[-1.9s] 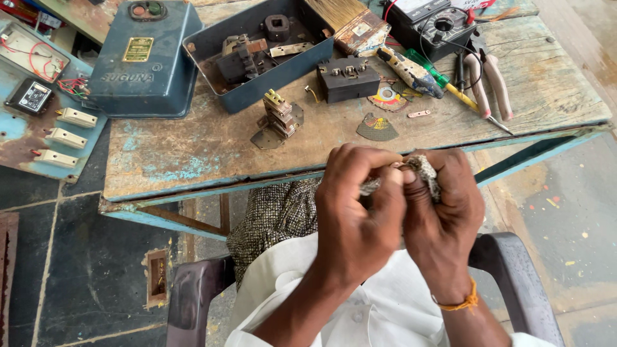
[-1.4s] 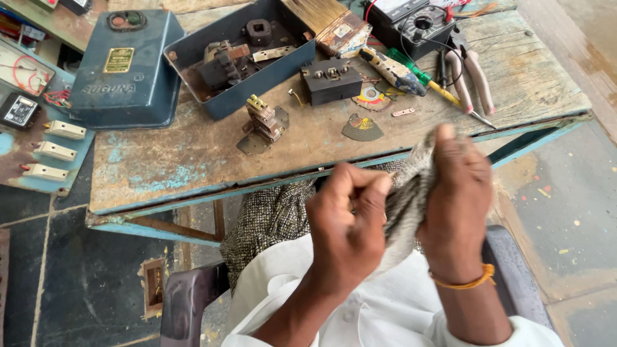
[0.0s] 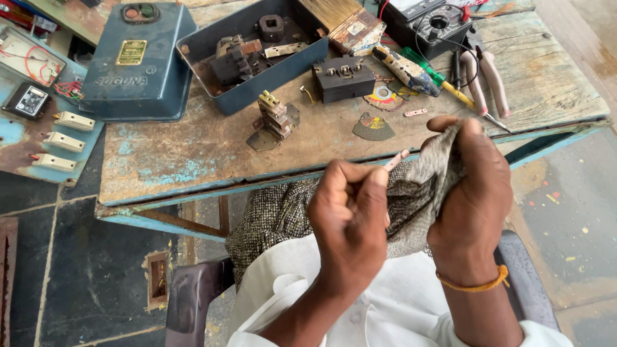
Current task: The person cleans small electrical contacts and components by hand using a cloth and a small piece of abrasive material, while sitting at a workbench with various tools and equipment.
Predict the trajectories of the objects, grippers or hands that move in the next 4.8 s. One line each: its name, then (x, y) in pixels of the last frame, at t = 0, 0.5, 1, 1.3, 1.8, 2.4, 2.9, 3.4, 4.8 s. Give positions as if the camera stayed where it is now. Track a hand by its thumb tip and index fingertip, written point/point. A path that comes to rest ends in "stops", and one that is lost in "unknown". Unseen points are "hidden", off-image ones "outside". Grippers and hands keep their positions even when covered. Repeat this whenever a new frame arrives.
grey patterned cloth rag: (421, 191) (399, 179) (412, 212) (413, 205) (412, 219) (416, 171) (423, 180) (412, 160) (395, 190)
small copper contact strip: (396, 160) (391, 164) (398, 169) (396, 175) hidden hidden (392, 165) (384, 169) hidden
left hand: (380, 173)/(379, 187) (397, 188)/(394, 180) (383, 188)/(391, 169) (393, 182)/(390, 174) (400, 199)/(398, 193) (394, 180)/(393, 186) (380, 171)/(383, 183) (384, 178)/(386, 179) (380, 180)/(383, 184)
right hand: (479, 131)/(440, 128) (406, 142)/(384, 149) (446, 147)/(410, 132) (418, 166)/(408, 147) (416, 143)/(400, 155) (408, 166)/(406, 139) (466, 132)/(450, 110) (395, 160)/(395, 146) (393, 168)/(382, 166)

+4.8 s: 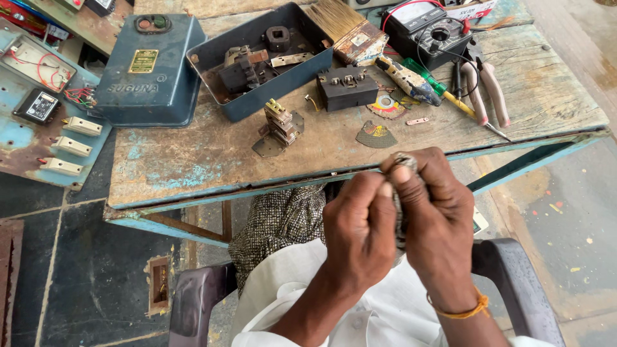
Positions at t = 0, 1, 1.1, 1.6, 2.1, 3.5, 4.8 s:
grey patterned cloth rag: (400, 193) (387, 232) (392, 225) (383, 174) (389, 170) (389, 161) (391, 168)
left hand: (385, 183)/(388, 187) (375, 175)/(370, 199) (380, 173)/(371, 193) (376, 173)/(376, 189) (387, 177)/(377, 189) (378, 156)/(375, 173) (384, 176)/(373, 190)
right hand: (398, 172)/(387, 170) (390, 182)/(389, 185) (386, 185)/(388, 183) (397, 163)/(395, 156) (389, 164)/(386, 168) (391, 143)/(376, 145) (395, 151)/(378, 148)

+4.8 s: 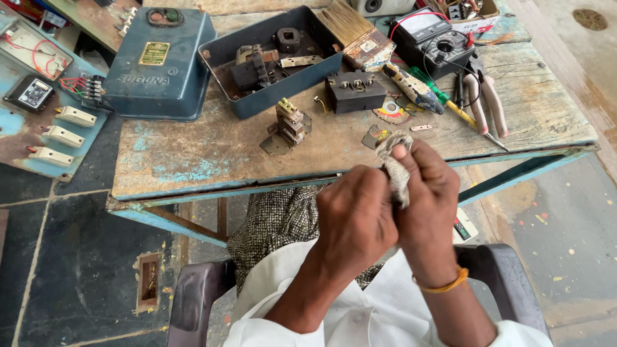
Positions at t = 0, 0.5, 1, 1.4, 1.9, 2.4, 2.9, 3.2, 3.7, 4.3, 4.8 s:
grey patterned cloth rag: (395, 172) (365, 180) (395, 172) (378, 185) (409, 214) (395, 207) (465, 207) (462, 209) (459, 208) (442, 202) (445, 179)
small copper contact strip: hidden hidden hidden hidden (386, 166) hidden hidden hidden (425, 132) stops
small copper contact strip: hidden hidden hidden hidden hidden hidden (384, 56) (384, 56) (384, 56) (393, 53) (408, 96)
left hand: (390, 179)/(378, 192) (359, 158)/(361, 182) (385, 175)/(376, 189) (359, 158)/(369, 173) (363, 159)/(374, 190) (394, 184)/(386, 192) (418, 142)/(417, 143) (422, 129)/(422, 122) (391, 91)/(393, 96) (395, 86)/(401, 89) (434, 133)/(439, 138)
right hand: (400, 155)/(383, 152) (392, 173)/(384, 156) (395, 163)/(386, 152) (379, 171)/(382, 160) (433, 159)/(417, 138) (405, 153)/(393, 177) (540, 154)/(518, 163) (525, 159)/(505, 169) (519, 157)/(494, 162) (489, 166)/(477, 166) (488, 151)/(481, 130)

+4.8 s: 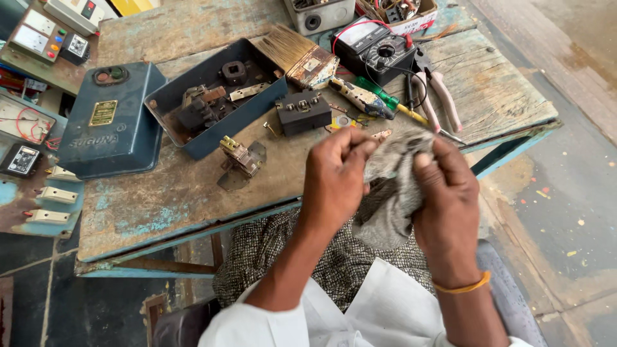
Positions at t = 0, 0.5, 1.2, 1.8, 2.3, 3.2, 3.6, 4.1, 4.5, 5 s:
grey patterned cloth rag: (390, 191) (383, 175) (374, 186) (377, 237) (373, 233) (371, 241) (358, 207) (359, 236) (351, 249) (349, 272)
small copper contact strip: (350, 110) (370, 185) (363, 191) (357, 197) (353, 200) (346, 204) (344, 196) (342, 187) hidden hidden
left hand: (372, 146)/(379, 150) (360, 195)/(363, 194) (354, 218)/(350, 197) (336, 216)/(323, 186) (337, 223)/(318, 193) (331, 210)/(322, 185) (338, 215)/(334, 195) (321, 202)/(326, 173) (333, 208)/(346, 182) (339, 209)/(333, 205)
right hand: (424, 156)/(417, 135) (385, 165)/(381, 165) (374, 177)/(362, 179) (396, 196)/(389, 180) (391, 212)/(395, 185) (403, 177)/(376, 185) (360, 188)/(354, 199) (394, 190)/(365, 193) (348, 202)/(353, 205) (343, 216)/(334, 210)

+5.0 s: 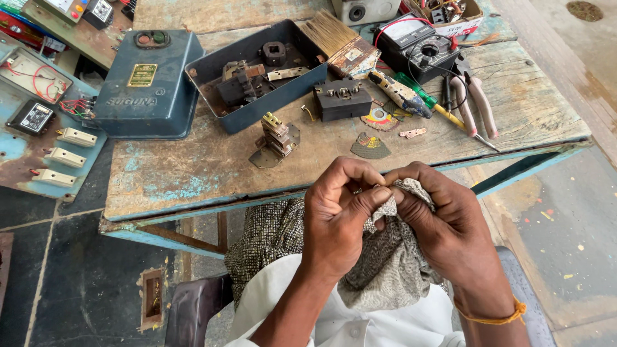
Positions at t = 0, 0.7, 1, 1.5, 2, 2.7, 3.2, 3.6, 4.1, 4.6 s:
grey patterned cloth rag: (390, 251) (394, 227) (395, 230) (394, 234) (392, 237) (391, 203) (410, 179) (412, 236) (392, 245) (379, 265)
small copper contact strip: hidden hidden hidden (382, 180) (384, 185) hidden hidden (395, 187) (389, 184) (385, 191)
left hand: (389, 188)/(381, 184) (384, 187)/(382, 207) (369, 174)/(373, 203) (371, 183)/(367, 204) (382, 195)/(376, 206) (390, 204)/(377, 217) (382, 193)/(376, 214) (380, 194)/(373, 219) (374, 196)/(380, 187) (375, 192)/(384, 180)
right hand: (389, 196)/(378, 190) (403, 158)/(406, 158) (440, 163)/(417, 161) (420, 151)/(402, 159) (395, 153)/(382, 174) (402, 160)/(385, 158) (389, 169)/(385, 160) (454, 147)/(432, 144) (414, 185)/(403, 178) (409, 188)/(393, 202)

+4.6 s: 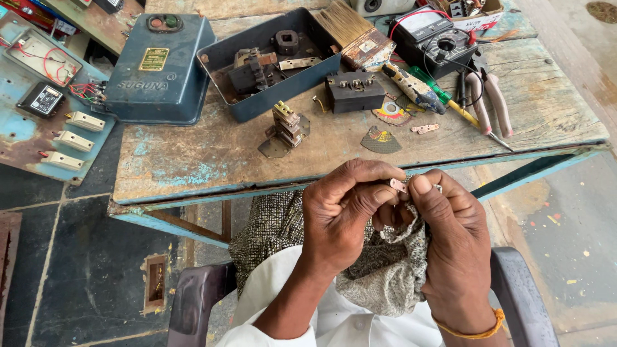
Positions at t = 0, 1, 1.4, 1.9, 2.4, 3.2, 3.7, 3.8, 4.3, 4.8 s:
grey patterned cloth rag: (390, 260) (387, 266) (378, 207) (281, 141) (249, 133) (214, 146) stops
small copper contact strip: (398, 186) (402, 189) hidden hidden hidden (361, 157) (398, 170) (400, 170) (404, 175) (405, 169)
dark abrasive disc fragment: (381, 140) (381, 140) (381, 140) (381, 140) (381, 140) (392, 131) (419, 165) (421, 165) (432, 168) (432, 168)
left hand: (388, 187)/(397, 174) (398, 197)/(404, 187) (355, 162)/(366, 166) (253, 108)/(253, 111) (217, 111)/(220, 103) (359, 157)/(369, 157) (390, 169)/(400, 167) (392, 170)/(402, 169) (396, 176)/(400, 178) (398, 175)/(405, 178)
right hand: (422, 184)/(404, 198) (414, 180)/(392, 189) (420, 149)/(403, 142) (421, 103)/(415, 95) (418, 99)/(390, 84) (393, 137)/(401, 123) (429, 161)/(419, 136) (432, 162)/(423, 132) (425, 175)/(435, 132) (424, 179)/(433, 134)

